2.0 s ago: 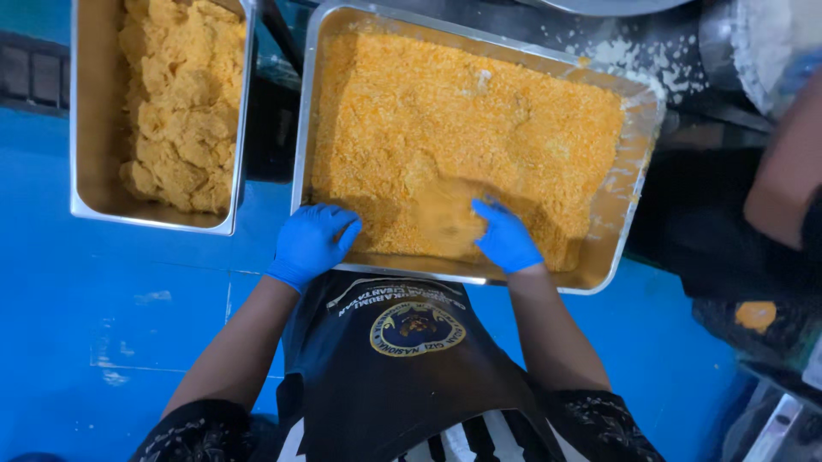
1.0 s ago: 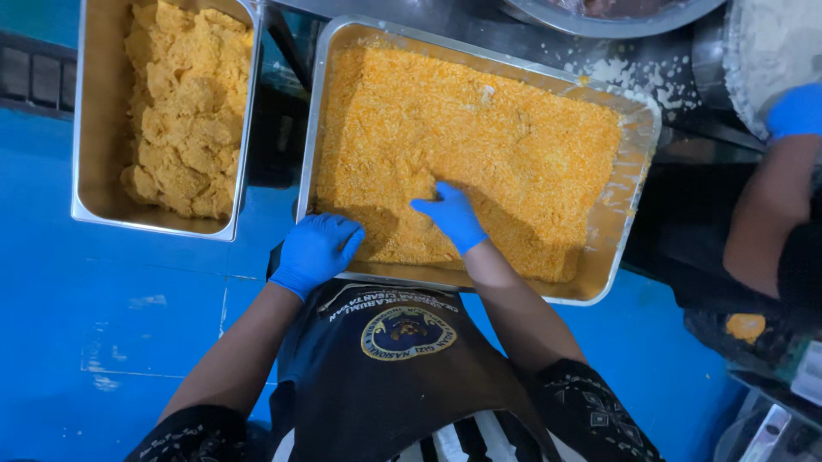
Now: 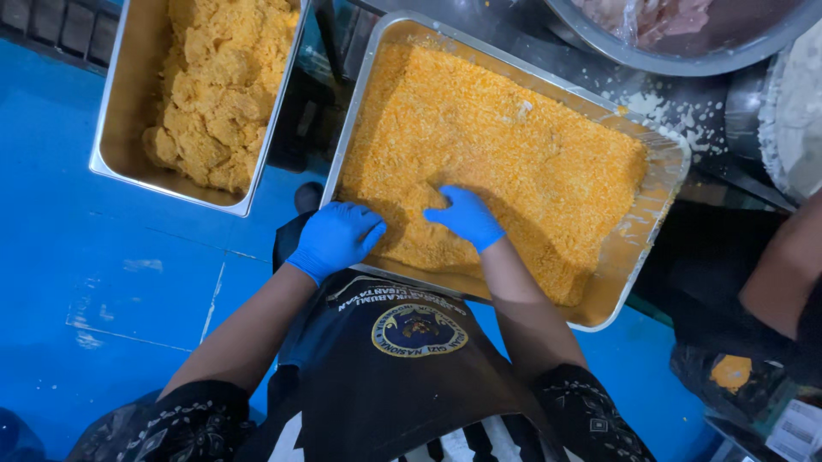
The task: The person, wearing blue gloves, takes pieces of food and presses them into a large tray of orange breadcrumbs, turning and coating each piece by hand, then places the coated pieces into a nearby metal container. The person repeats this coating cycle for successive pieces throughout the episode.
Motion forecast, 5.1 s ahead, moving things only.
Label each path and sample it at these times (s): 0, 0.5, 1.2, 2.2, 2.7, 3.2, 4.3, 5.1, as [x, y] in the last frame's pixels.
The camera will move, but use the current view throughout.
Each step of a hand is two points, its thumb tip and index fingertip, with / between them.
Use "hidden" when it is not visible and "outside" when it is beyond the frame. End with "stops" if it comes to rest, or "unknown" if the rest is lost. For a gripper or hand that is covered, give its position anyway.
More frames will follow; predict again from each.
breaded chicken piece: [424, 203] [448, 184] hidden hidden hidden hidden hidden hidden
breaded chicken piece: hidden hidden hidden [515, 169] [483, 186] [459, 216] [452, 207] [459, 197]
right hand: [428, 213]/[440, 189] [489, 211]/[498, 202] [477, 100]/[494, 87] [526, 170]/[534, 150] [517, 202]/[526, 183] [503, 213]/[504, 200] [454, 202]/[466, 180] [484, 200]/[490, 185]

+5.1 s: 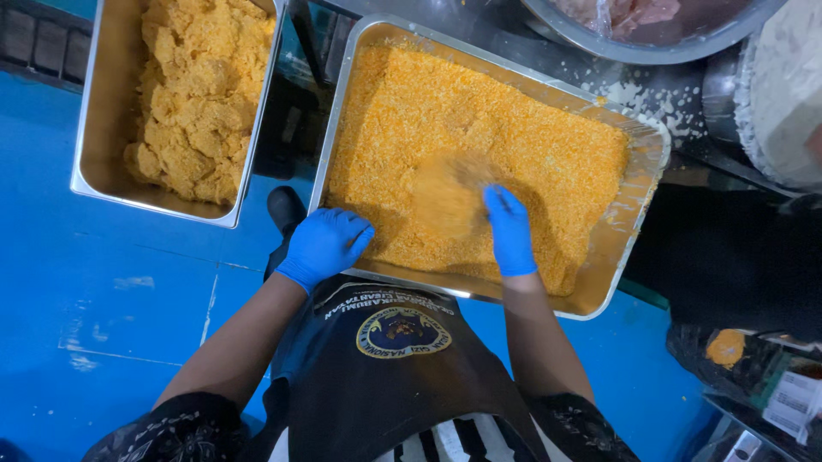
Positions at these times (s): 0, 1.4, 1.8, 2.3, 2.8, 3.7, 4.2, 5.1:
breaded chicken piece: [450, 195] [429, 215] [456, 190] [462, 194] [468, 187] [476, 175] [388, 138] [169, 46]
right hand: [475, 197]/[480, 181] [453, 192]/[473, 178] [459, 201]/[459, 188] [465, 218]/[497, 187] [400, 230]/[445, 183] [454, 206]/[451, 186] [516, 222]/[523, 204] [521, 144]/[536, 136]

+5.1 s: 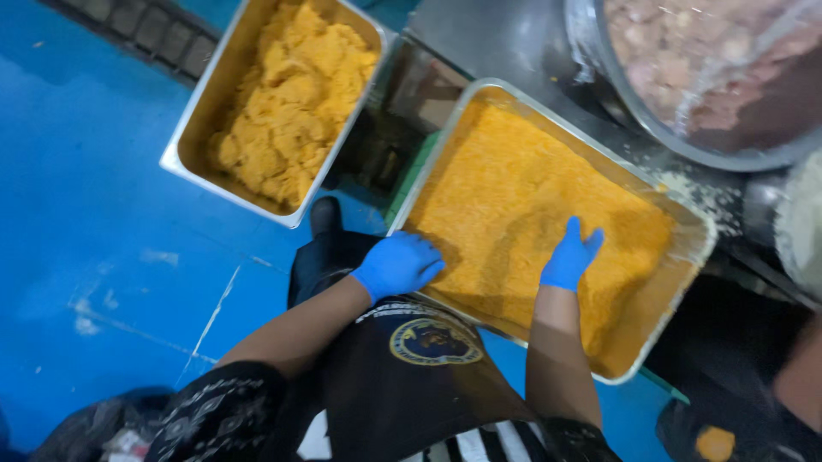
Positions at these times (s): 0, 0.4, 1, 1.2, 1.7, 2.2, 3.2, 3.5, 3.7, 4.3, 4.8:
breaded chicken piece: hidden [529, 211] [480, 252] [475, 250] [478, 246] [481, 242] [442, 159] hidden hidden hidden hidden
left hand: [439, 269]/[429, 265] [430, 269]/[421, 265] [429, 268]/[422, 264] [428, 269]/[421, 264] [424, 269]/[417, 266] [425, 268]/[418, 265] [443, 262]/[429, 259] [443, 262]/[428, 259] [438, 265]/[428, 261] [421, 269]/[414, 266] [422, 272]/[429, 255]
right hand: [579, 215]/[593, 211] [555, 182]/[542, 172] [497, 279]/[519, 248] [482, 286]/[499, 271] [440, 253]/[469, 207] [464, 252]/[475, 241] [464, 160]/[450, 136] [441, 129]/[450, 119] [454, 153]/[472, 127] [550, 231]/[565, 212] [501, 236]/[547, 207]

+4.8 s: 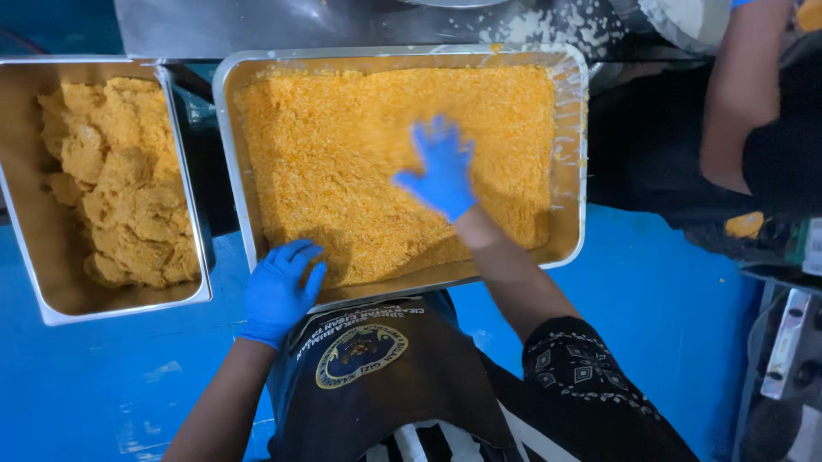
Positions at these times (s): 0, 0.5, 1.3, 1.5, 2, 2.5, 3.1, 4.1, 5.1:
left hand: [322, 267]/[318, 249] [326, 266]/[320, 230] [321, 251]/[324, 247] [282, 261]/[292, 268] [173, 265]/[189, 262] [160, 376]/[173, 366] [151, 399]/[165, 393] [232, 256]/[221, 221] [272, 245]/[246, 214]
right hand: [390, 179]/[415, 122] [418, 175]/[438, 130] [385, 229]/[380, 208] [435, 194]/[425, 190] [323, 132]/[344, 152] [45, 99]/[64, 99] [43, 98]/[53, 99] [343, 205]/[387, 166] [303, 176]/[297, 122]

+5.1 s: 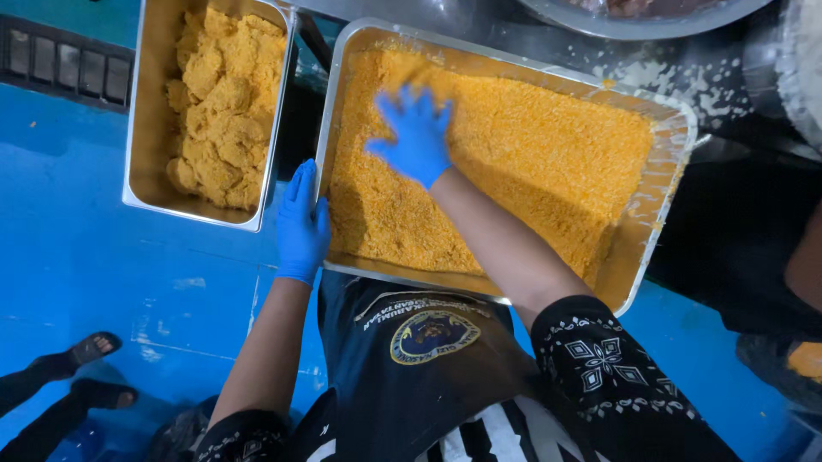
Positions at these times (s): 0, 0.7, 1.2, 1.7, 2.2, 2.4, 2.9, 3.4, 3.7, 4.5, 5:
small breadcrumb clump: hidden hidden hidden hidden hidden [420, 115] [472, 207] [465, 402] [500, 404] hidden hidden
left hand: [321, 199]/[309, 164] [312, 204]/[300, 169] [311, 202]/[301, 169] [319, 197]/[305, 165] [323, 195]/[309, 163] [325, 194]/[308, 162] [338, 224]/[327, 179] [468, 291]/[479, 290] [491, 308]/[495, 304] [498, 338]/[496, 322] [466, 319]/[462, 315]
right hand: [369, 148]/[382, 99] [493, 205]/[516, 161] [365, 174]/[382, 115] [452, 219]/[467, 170] [391, 118]/[389, 100] [401, 116]/[403, 90] [483, 189]/[465, 189] [487, 399]/[484, 388] [534, 399]/[528, 390] [567, 361]/[570, 352] [524, 323]/[521, 323]

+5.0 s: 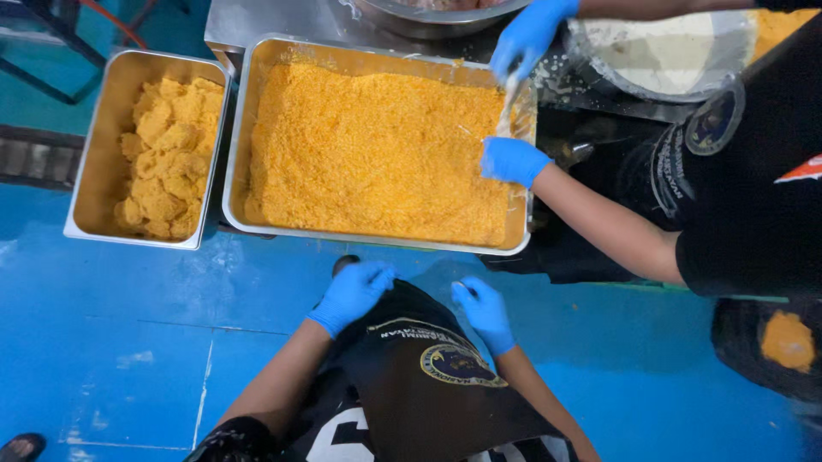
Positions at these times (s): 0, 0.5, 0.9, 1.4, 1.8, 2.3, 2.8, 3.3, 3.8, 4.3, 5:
left hand: [393, 274]/[392, 277] [311, 209]/[316, 195] [311, 210]/[299, 172] [306, 208]/[300, 178] [364, 194]/[375, 165] [312, 189]/[309, 168] [336, 173]/[338, 142] [338, 182]/[339, 163] [326, 199]/[331, 179] [324, 201]/[330, 188] [386, 94]/[388, 66]
right hand: [456, 286]/[456, 290] [390, 212]/[424, 174] [364, 224]/[387, 199] [314, 202]/[329, 195] [395, 182]/[395, 172] [349, 197]/[357, 208] [444, 136]/[437, 136] [333, 181]/[348, 169] [407, 185]/[438, 172] [344, 220]/[356, 198] [383, 148]/[401, 124]

